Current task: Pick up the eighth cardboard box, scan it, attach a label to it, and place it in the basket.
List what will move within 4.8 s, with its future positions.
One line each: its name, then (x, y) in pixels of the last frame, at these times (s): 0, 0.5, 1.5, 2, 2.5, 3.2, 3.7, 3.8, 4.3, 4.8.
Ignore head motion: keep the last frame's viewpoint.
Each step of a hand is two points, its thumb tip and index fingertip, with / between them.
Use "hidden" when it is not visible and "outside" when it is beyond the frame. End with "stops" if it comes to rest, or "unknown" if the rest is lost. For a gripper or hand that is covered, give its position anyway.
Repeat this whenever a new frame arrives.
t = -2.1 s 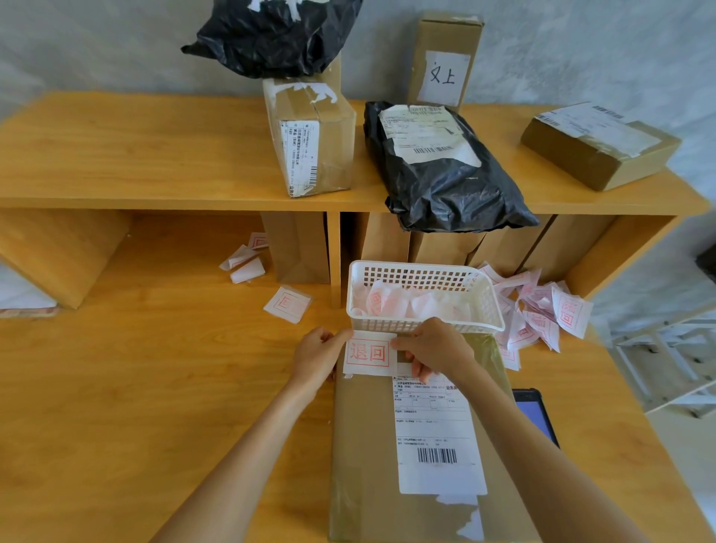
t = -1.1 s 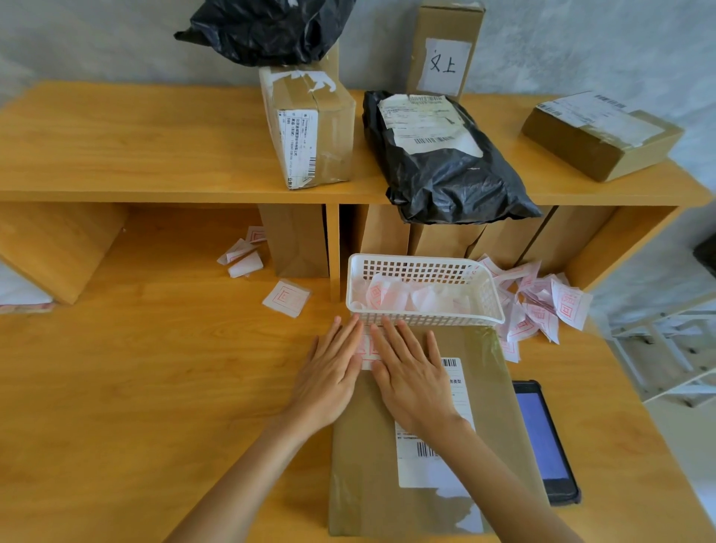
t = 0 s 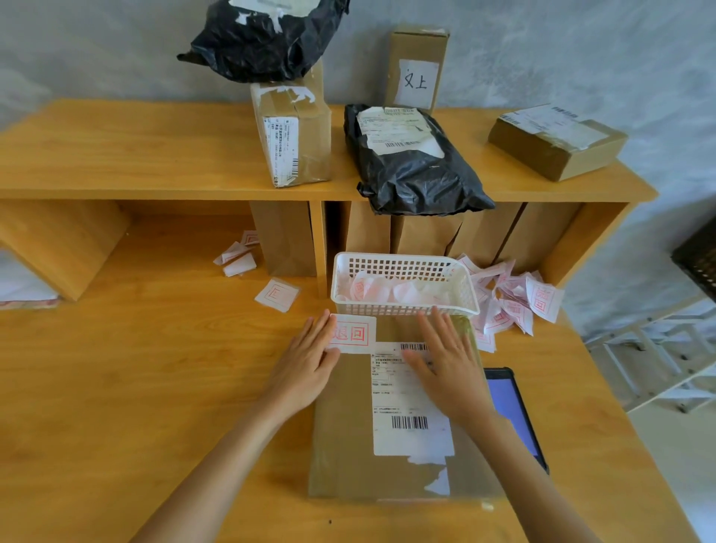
large flat cardboard box: (403, 403) (406, 411) outside hidden hidden outside outside outside outside outside
red-stamped return label: (352, 334) (351, 334) outside hidden hidden outside outside outside outside outside
left hand: (339, 344)/(334, 310) (327, 377)/(346, 381) outside unknown
right hand: (405, 348)/(419, 305) (471, 390)/(475, 369) unknown

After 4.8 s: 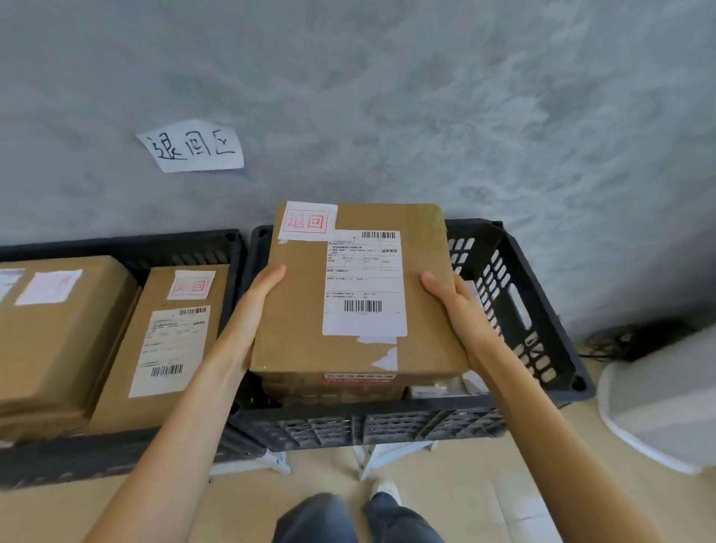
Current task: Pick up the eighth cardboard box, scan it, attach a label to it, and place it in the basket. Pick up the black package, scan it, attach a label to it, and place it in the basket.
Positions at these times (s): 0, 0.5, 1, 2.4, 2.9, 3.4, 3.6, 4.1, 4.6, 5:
large flat cardboard box: (360, 289) (345, 299) (338, 298) hidden hidden hidden hidden hidden hidden hidden
red-stamped return label: (308, 222) (299, 247) (296, 247) hidden hidden hidden hidden hidden hidden hidden
left hand: (284, 264)/(297, 267) (285, 284)/(294, 289) (279, 276)/(278, 271) unknown
right hand: (424, 273)/(425, 268) (395, 284)/(404, 278) (383, 279)/(391, 276) outside unknown

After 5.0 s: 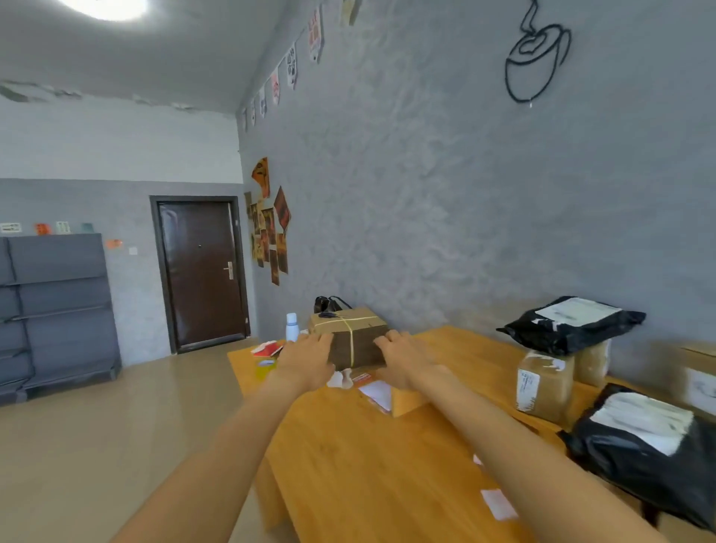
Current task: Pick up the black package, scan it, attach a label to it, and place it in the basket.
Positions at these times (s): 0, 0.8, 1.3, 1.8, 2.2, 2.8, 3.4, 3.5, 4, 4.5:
black plastic mailer package: (573, 324) (573, 324) (566, 331) (564, 324) (536, 299) (513, 397) outside outside outside outside
left hand: (335, 359)/(331, 341) (521, 316)/(531, 307) (567, 302)/(563, 326) (562, 308)/(560, 318) (532, 274)/(536, 283) (492, 350)/(515, 363) (522, 522)/(532, 534) outside outside outside
right hand: (376, 366)/(377, 340) (601, 325)/(613, 312) (627, 335)/(637, 322) (629, 343)/(638, 326) (608, 334)/(621, 315) (597, 440)/(630, 414) outside outside outside outside

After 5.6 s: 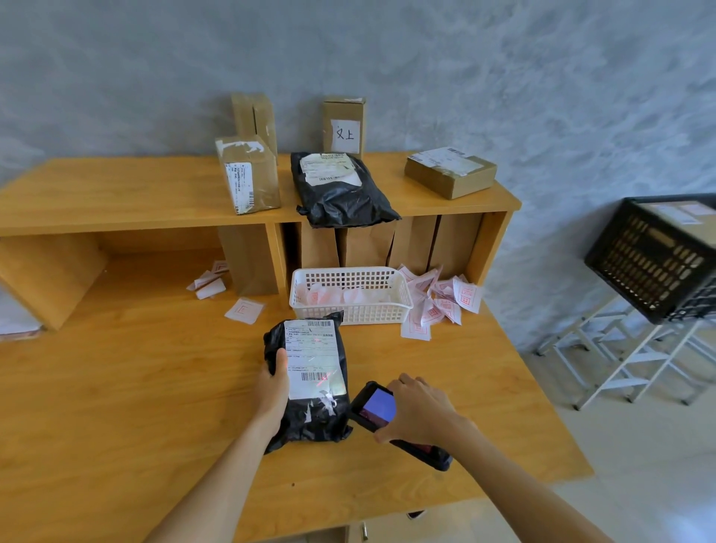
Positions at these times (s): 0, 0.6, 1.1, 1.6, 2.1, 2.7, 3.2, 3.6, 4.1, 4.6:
black plastic mailer package: (309, 378) (313, 380) (316, 380) (317, 378) (320, 381) (349, 394) (355, 386) stops
black handheld scanner: (398, 424) (393, 423) (408, 422) (426, 421) (435, 415) (435, 408) stops
left hand: (282, 348)/(280, 357) (287, 350)/(287, 356) (289, 349)/(286, 355) (290, 347)/(290, 353) (295, 350)/(295, 358) (336, 365)/(331, 389) (345, 357)/(344, 339) (383, 329)/(384, 332) (381, 332)/(378, 339) (381, 333)/(379, 340)
right hand: (373, 433)/(390, 388) (366, 432)/(381, 384) (381, 431)/(396, 387) (400, 432)/(412, 391) (409, 426)/(420, 384) (408, 398)/(441, 373) (422, 352)/(448, 356) (451, 330)/(452, 344) (469, 308)/(475, 314) (472, 306)/(471, 307)

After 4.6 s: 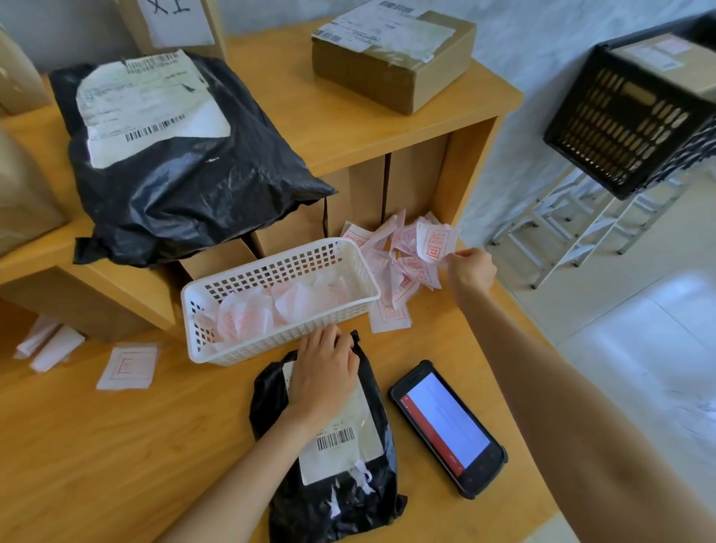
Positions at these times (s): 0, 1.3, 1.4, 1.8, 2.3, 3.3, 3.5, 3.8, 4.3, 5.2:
red-stamped return label: (435, 243) (425, 278) (426, 277) (431, 284) (439, 288) (450, 306) (443, 308) (414, 325) (387, 367) (364, 375)
left hand: (347, 347)/(345, 350) (354, 329)/(356, 335) (362, 314)/(362, 322) (400, 251)/(405, 251) (431, 254)/(434, 258) (423, 251)/(432, 239) (426, 253)/(429, 261) (387, 293)/(395, 303) (359, 345)/(362, 343) (342, 353)/(347, 349)
right hand: (454, 259)/(452, 260) (450, 283)/(447, 288) (452, 282)/(450, 288) (458, 284)/(456, 291) (466, 287)/(464, 293) (479, 300)/(475, 308) (474, 294)/(467, 302) (439, 299)/(435, 310) (399, 333)/(396, 336) (345, 355)/(335, 336)

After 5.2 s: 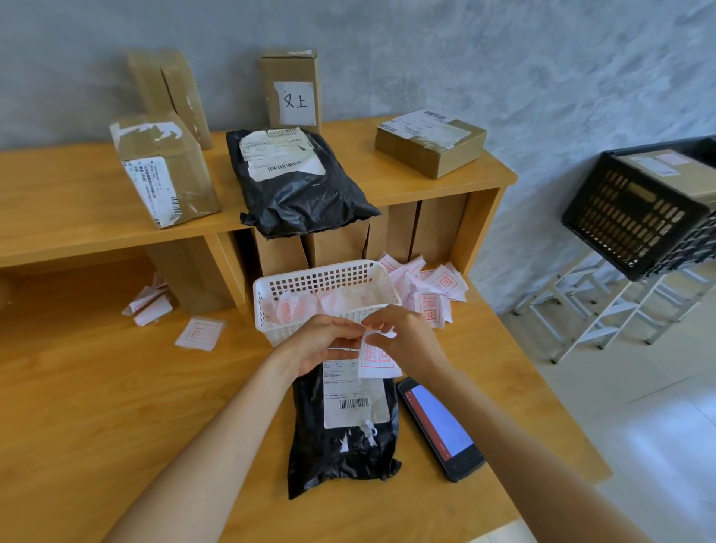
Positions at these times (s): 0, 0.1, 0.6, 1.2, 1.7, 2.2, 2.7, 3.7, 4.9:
red-stamped return label: (379, 355) (370, 358) (360, 337) (396, 328) (395, 327) (380, 356) (350, 394) (354, 440) (349, 447)
translucent label backing paper: hidden hidden (347, 321) (307, 302) (320, 296) hidden hidden hidden hidden
left hand: (366, 333)/(369, 332) (366, 332)/(369, 332) (352, 314)/(357, 313) (299, 284)/(304, 285) (313, 285)/(314, 280) (362, 354)/(361, 355) (329, 397)/(331, 398) (330, 441)/(324, 443) (354, 469)/(338, 412)
right hand: (367, 334)/(362, 320) (365, 334)/(360, 323) (374, 327)/(374, 329) (407, 308)/(409, 304) (403, 304)/(391, 298) (380, 325)/(367, 313) (375, 398)/(380, 409) (380, 443)/(384, 453) (377, 467)/(360, 412)

